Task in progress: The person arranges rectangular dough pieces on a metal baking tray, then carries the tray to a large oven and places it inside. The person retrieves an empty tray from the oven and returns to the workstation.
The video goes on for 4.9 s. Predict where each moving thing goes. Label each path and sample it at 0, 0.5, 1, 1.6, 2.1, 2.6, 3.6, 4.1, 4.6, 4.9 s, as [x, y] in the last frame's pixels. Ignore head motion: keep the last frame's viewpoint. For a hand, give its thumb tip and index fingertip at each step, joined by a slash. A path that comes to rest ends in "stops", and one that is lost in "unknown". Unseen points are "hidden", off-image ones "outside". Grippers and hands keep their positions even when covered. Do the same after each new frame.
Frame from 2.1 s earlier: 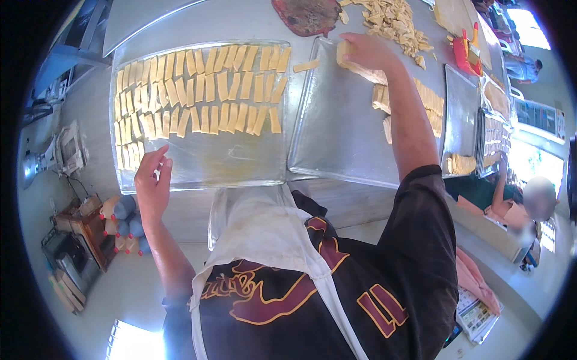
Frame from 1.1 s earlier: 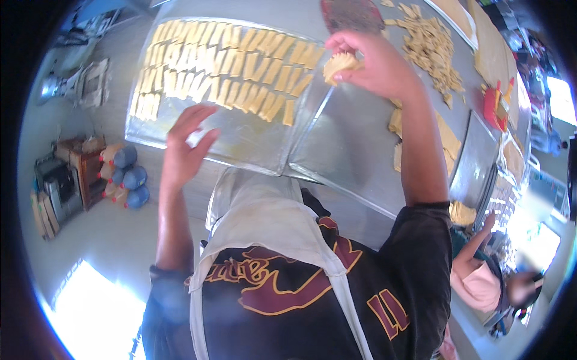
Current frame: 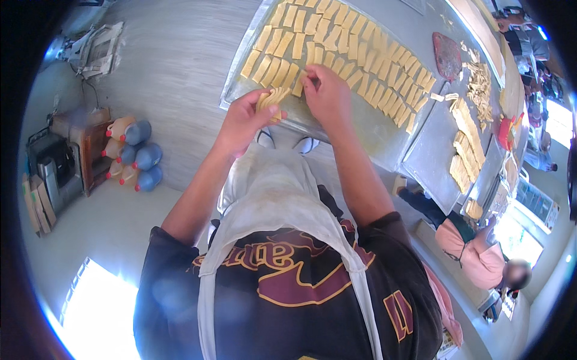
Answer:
bunch of dough strips: [271, 101] [284, 87] [320, 94] [306, 85] [307, 78] [340, 99] [373, 111] hidden hidden hidden
small stack of dough strips: [452, 96] [452, 96] [452, 96] [452, 96] [452, 96] [452, 96] [452, 96] [452, 96] [460, 85] [438, 107]
left hand: [275, 109]/[276, 94] [290, 93]/[290, 79] [327, 103]/[321, 86] [313, 92]/[310, 77] [308, 84]/[311, 75] [344, 99]/[349, 95] [370, 117]/[371, 104] [408, 107]/[407, 95] [471, 134]/[469, 123] [482, 139]/[478, 128]
right hand: [306, 83]/[310, 73] [303, 85]/[305, 75] [333, 97]/[333, 84] [329, 92]/[332, 80] [324, 82]/[333, 70] [350, 98]/[354, 86] [377, 107]/[380, 99] [458, 119]/[462, 111] [493, 108]/[492, 103] [493, 135]/[491, 123]

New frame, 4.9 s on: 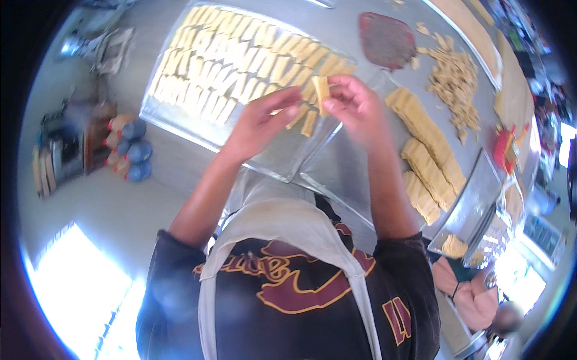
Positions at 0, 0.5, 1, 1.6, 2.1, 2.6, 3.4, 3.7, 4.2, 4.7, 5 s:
small stack of dough strips: [321, 94] [252, 113] [194, 121] [216, 124] hidden hidden hidden hidden hidden hidden hidden
small stack of dough strips: hidden hidden hidden hidden [326, 86] [403, 95] [390, 100] [223, 126] [167, 137] [192, 141] hidden
left hand: [292, 112]/[295, 97] [212, 126]/[217, 120] [154, 129]/[162, 120] [176, 132]/[184, 127] [202, 128]/[205, 119] [289, 118]/[292, 106] [274, 115]/[278, 99] [239, 132]/[249, 122] [181, 131]/[194, 124] [204, 142]/[216, 134] [232, 149]/[242, 139]
right hand: [329, 101]/[330, 82] [218, 128]/[224, 118] [184, 126]/[191, 120] [191, 124]/[197, 114] [257, 112]/[266, 100] [405, 93]/[403, 80] [384, 104]/[387, 92] [245, 127]/[249, 117] [210, 124]/[215, 116] [225, 130]/[230, 121] [248, 138]/[252, 129]

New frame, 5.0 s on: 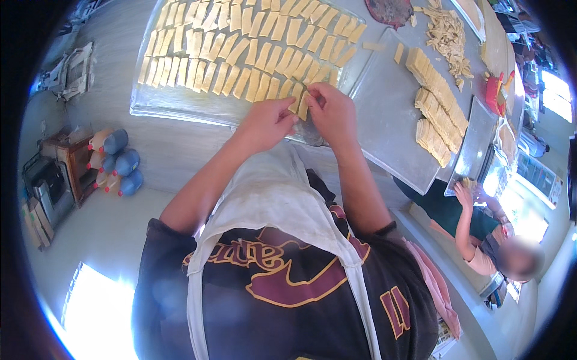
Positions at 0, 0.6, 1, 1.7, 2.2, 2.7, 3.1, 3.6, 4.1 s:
single dough strip: [374, 46] [374, 46] [376, 47] [327, 98] [318, 98] [336, 103] stops
single dough strip: [398, 53] [398, 50] [381, 54] [312, 103] stops
thick bunch of dough strips: hidden hidden hidden [405, 54] [405, 54] [445, 61] [447, 65] [447, 68] [456, 87]
left hand: [293, 116]/[297, 105] [353, 104]/[348, 91] [345, 109]/[338, 93] [188, 114]/[189, 95] [163, 108]/[163, 83] [307, 81]/[302, 63] [330, 97]/[323, 77] [319, 102]/[312, 81] [340, 117]/[339, 90]
right hand: [308, 101]/[311, 91] [428, 58]/[426, 51] [414, 57]/[415, 54] [310, 107]/[316, 99] [306, 99]/[310, 97] [443, 65]/[446, 49] [443, 66]/[438, 49] [444, 69]/[441, 55] [449, 91]/[450, 73]

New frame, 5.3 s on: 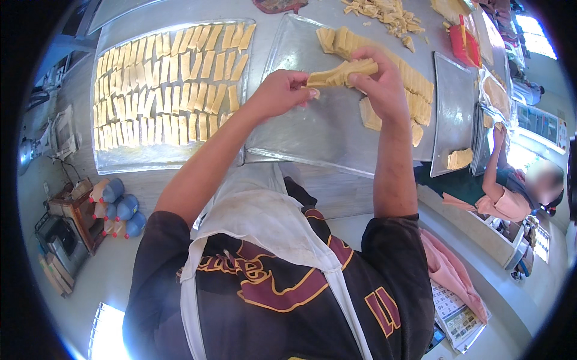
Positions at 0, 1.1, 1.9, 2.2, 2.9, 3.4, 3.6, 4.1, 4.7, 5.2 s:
thick bunch of dough strips: [343, 74] [369, 55] [87, 189] [64, 199] [64, 196] [67, 193] [71, 191] [71, 189] [80, 183] [94, 181]
left hand: [316, 92]/[317, 90] [293, 67]/[278, 59] [93, 186]/[99, 173] [67, 200]/[70, 190] [69, 197]/[72, 187] [73, 193]/[78, 185] [74, 189]/[79, 183] [76, 185]/[80, 177] [88, 182]/[93, 175] [102, 182]/[105, 174]
right hand: [350, 79]/[353, 59] [364, 58]/[370, 43] [98, 185]/[96, 176] [77, 201]/[76, 197] [79, 191]/[79, 184] [83, 187]/[82, 180] [82, 187]/[81, 182] [91, 183]/[92, 179] [96, 175]/[98, 171] [110, 175]/[110, 168]

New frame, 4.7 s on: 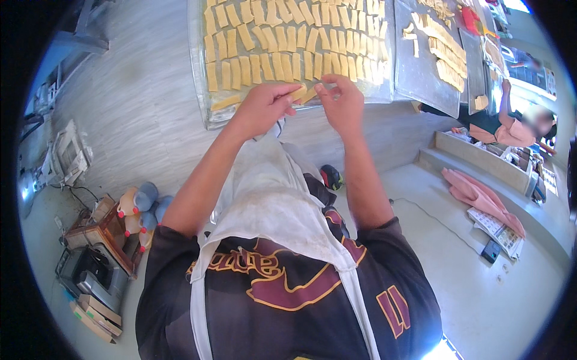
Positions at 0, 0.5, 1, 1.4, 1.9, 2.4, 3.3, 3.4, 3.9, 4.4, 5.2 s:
metal baking tray of dough strips: [296, 43] [296, 43] [296, 43] [296, 43] [296, 43] [296, 43] [296, 43] [296, 43] [296, 43] [294, 55] [234, 76]
thick bunch of dough strips: [296, 94] [350, 87] hidden hidden hidden hidden hidden hidden hidden hidden hidden
small bunch of dough strips: [409, 32] [409, 32] [409, 32] [411, 42] [392, 50] [322, 66] hidden hidden hidden hidden hidden
left hand: [291, 100]/[299, 91] [344, 95]/[346, 85] [426, 57]/[422, 51] [457, 51]/[451, 45] [460, 52]/[455, 50] [395, 69]/[390, 63] [424, 100]/[419, 97] [429, 99]/[423, 96] [436, 74]/[430, 72] [259, 88]/[240, 93] [98, 159]/[119, 156]
right hand: [318, 88]/[323, 82] [355, 87]/[358, 78] [453, 42]/[453, 38] [467, 47]/[466, 42] [468, 56]/[470, 51] [411, 93]/[410, 86] [433, 103]/[434, 97] [436, 100]/[437, 95] [454, 109]/[452, 102] [443, 125]/[439, 117] [387, 50]/[371, 54]

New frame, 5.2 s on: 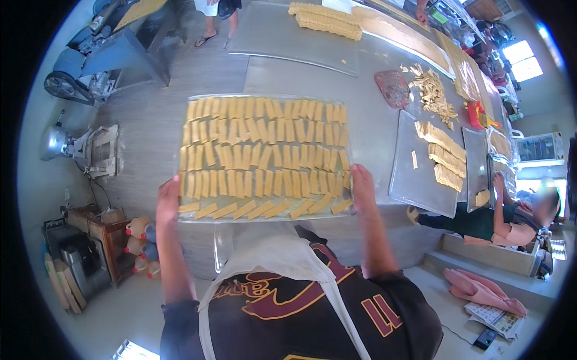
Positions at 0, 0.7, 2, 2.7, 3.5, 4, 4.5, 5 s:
metal baking tray of dough strips: [265, 157] [201, 134] [123, 74] [125, 41] [138, 26] [144, 26] [143, 22] [150, 15]
left hand: [175, 175]/[185, 180] [103, 131]/[112, 135] [78, 83]/[83, 84] [90, 49]/[93, 53] [110, 33]/[111, 37] [119, 35]/[119, 39] [120, 34]/[120, 37] [123, 28]/[125, 32]
right hand: [354, 165]/[345, 167] [221, 161]/[221, 160] [115, 65]/[118, 66] [139, 28]/[139, 30] [155, 20]/[156, 22] [160, 20]/[161, 22] [160, 18]/[163, 18] [173, 12]/[175, 14]

